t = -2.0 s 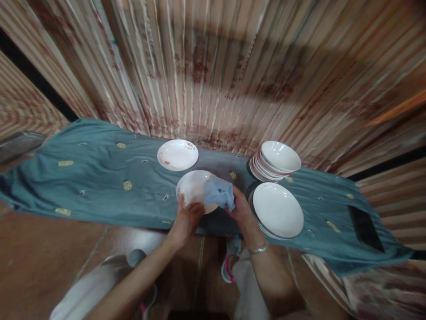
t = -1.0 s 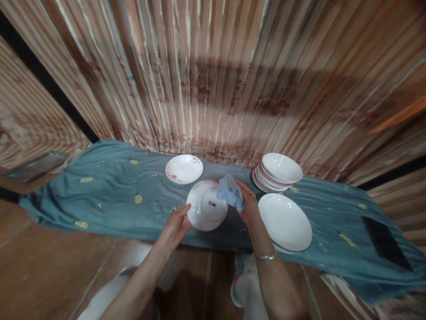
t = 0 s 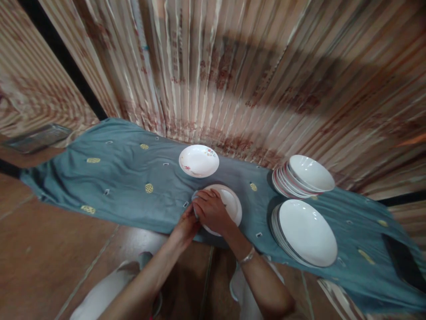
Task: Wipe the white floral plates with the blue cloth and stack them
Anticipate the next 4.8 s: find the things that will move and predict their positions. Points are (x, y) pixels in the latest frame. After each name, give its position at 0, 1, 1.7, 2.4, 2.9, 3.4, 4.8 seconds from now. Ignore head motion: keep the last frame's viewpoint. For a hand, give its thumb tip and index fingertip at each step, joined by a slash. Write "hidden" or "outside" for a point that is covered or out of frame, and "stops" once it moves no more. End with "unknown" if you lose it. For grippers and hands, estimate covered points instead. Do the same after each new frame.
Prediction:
blue cloth: (196, 199) (230, 192) (232, 189) (238, 202) (245, 216) (234, 223) (201, 205)
left hand: (205, 217)/(201, 205) (207, 215)/(204, 202) (209, 208)/(204, 202) stops
right hand: (194, 204)/(192, 208) (229, 189)/(227, 187) (234, 187)/(229, 184) (244, 202)/(238, 194) (248, 220)/(245, 208) (230, 244)/(235, 224) (202, 218)/(197, 210)

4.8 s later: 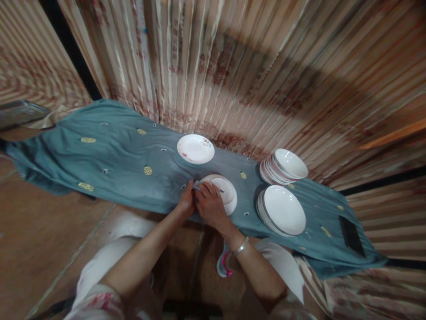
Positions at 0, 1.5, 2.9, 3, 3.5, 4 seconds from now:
blue cloth: (197, 188) (226, 185) (211, 213) (206, 208) (198, 191) (200, 182)
right hand: (198, 199)/(193, 193) (230, 184)/(227, 178) (212, 230)/(208, 212) (209, 227)/(202, 210) (198, 207)/(194, 197) (203, 182)/(200, 178)

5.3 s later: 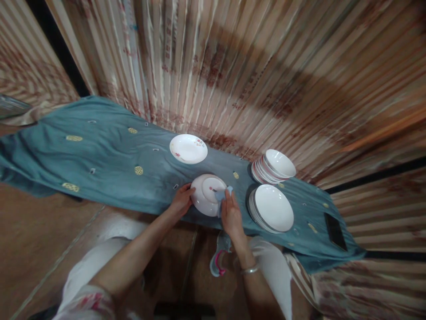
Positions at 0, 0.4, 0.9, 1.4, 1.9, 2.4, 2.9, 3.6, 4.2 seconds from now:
blue cloth: (222, 195) (213, 206) (200, 200) (197, 191) (200, 184) (214, 183) (220, 194) (204, 210) (198, 208)
right hand: (224, 201)/(225, 190) (215, 217)/(217, 200) (205, 212)/(199, 196) (201, 197)/(198, 185) (202, 184)/(202, 176) (217, 186)/(217, 177) (221, 202)/(225, 190) (202, 222)/(206, 206) (199, 220)/(194, 203)

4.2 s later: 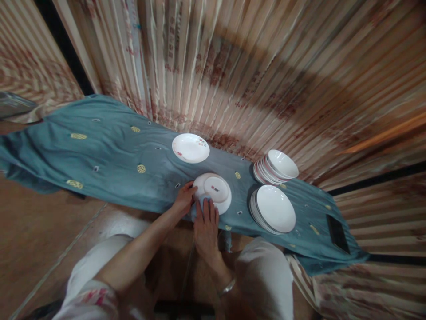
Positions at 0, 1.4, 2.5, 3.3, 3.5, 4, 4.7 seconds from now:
blue cloth: (200, 207) (193, 184) (222, 187) (211, 196) (212, 192) (209, 184) (217, 202)
left hand: (200, 187)/(197, 183) (192, 179)/(197, 183) (192, 178)/(198, 184) (194, 179)/(197, 182) (198, 184)/(197, 183) stops
right hand: (200, 219)/(196, 202) (194, 181)/(192, 181) (225, 189)/(226, 181) (210, 203)/(207, 192) (208, 197)/(204, 186) (208, 189)/(208, 179) (217, 206)/(217, 195)

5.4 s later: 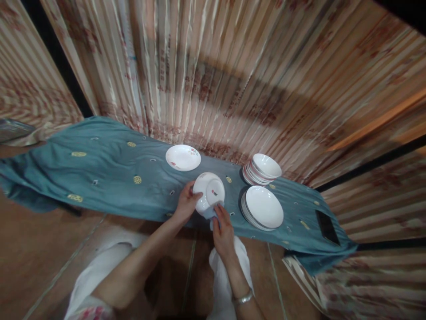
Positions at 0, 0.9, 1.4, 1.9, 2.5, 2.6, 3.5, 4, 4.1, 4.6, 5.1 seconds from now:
blue cloth: (213, 212) (224, 202) (216, 195) (204, 187) (188, 187) (186, 190) (220, 203) (219, 195) (220, 196) (233, 204) (287, 223)
large white floral plate: (208, 194) (205, 198) (204, 200) (204, 200) (205, 200) (205, 200) (205, 199) (204, 200) (205, 200) (210, 202) (265, 212)
left hand: (204, 193)/(199, 183) (200, 217)/(213, 211) (190, 201)/(184, 190) (177, 192)/(182, 192) (175, 192)/(184, 192) (175, 192)/(184, 192) (188, 200)/(183, 194) (190, 202)/(187, 195) (191, 202)/(187, 194) (193, 197)/(190, 191) (244, 197)/(244, 194)
right hand: (216, 217)/(213, 205) (229, 203)/(225, 194) (223, 198)/(219, 189) (208, 186)/(203, 181) (184, 199)/(178, 197) (185, 203)/(177, 199) (221, 217)/(214, 205) (225, 196)/(220, 189) (226, 196)/(221, 190) (230, 202)/(229, 199) (285, 222)/(279, 222)

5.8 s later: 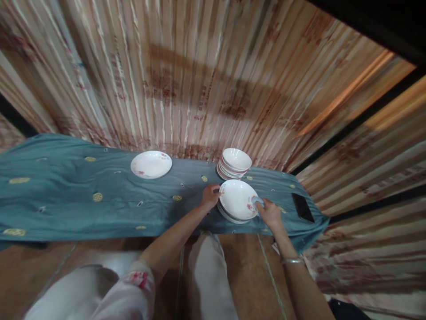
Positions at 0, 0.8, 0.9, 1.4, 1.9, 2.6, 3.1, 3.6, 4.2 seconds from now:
blue cloth: (258, 203) (274, 203) (264, 206) (177, 207) (168, 203) (193, 190) (180, 197) (180, 188) (167, 186)
small white floral plate: (151, 164) (151, 164) (151, 164) (151, 164) (152, 165) (172, 192) (175, 195) stops
left hand: (221, 193)/(224, 190) (221, 194)/(222, 187) (217, 195)/(216, 187) (155, 192)/(152, 187) (149, 176)/(147, 176) (163, 203)/(160, 201) (160, 203)/(160, 199) (162, 204)/(156, 197) (161, 206)/(156, 197)
right hand: (258, 202)/(258, 206) (273, 199)/(275, 199) (261, 200)/(261, 200) (176, 198)/(173, 197) (167, 195)/(164, 198) (195, 182)/(194, 184) (182, 196)/(178, 193) (185, 188)/(183, 188) (169, 188)/(170, 178)

